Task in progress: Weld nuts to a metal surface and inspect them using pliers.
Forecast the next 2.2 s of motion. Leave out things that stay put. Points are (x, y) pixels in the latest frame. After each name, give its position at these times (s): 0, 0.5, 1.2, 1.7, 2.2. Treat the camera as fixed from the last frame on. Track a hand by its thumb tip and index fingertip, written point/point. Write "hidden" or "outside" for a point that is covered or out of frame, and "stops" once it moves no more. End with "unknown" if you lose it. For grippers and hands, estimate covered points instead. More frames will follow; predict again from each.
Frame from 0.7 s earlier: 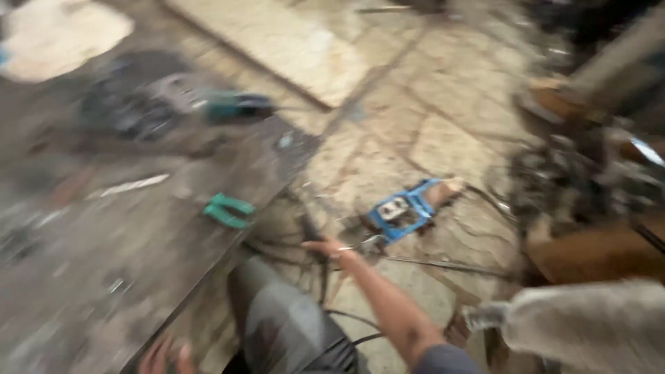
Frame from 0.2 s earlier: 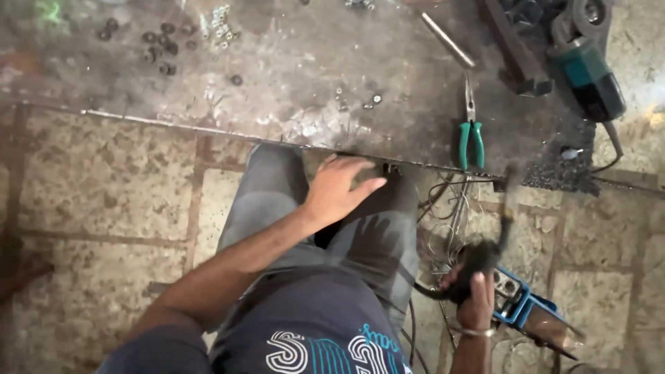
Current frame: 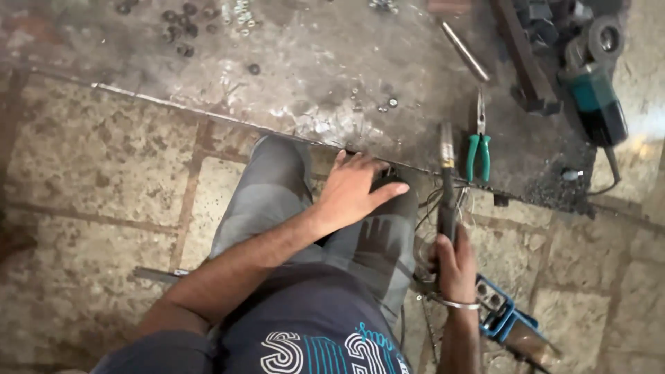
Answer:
black welding torch: (448, 192) (407, 174) (402, 166) (403, 169) (405, 170)
left hand: (402, 187)/(383, 162) (393, 198)/(369, 167) (390, 192)/(370, 169) stops
right hand: (443, 236)/(444, 230) (406, 216)/(414, 206) (403, 210)/(413, 203) stops

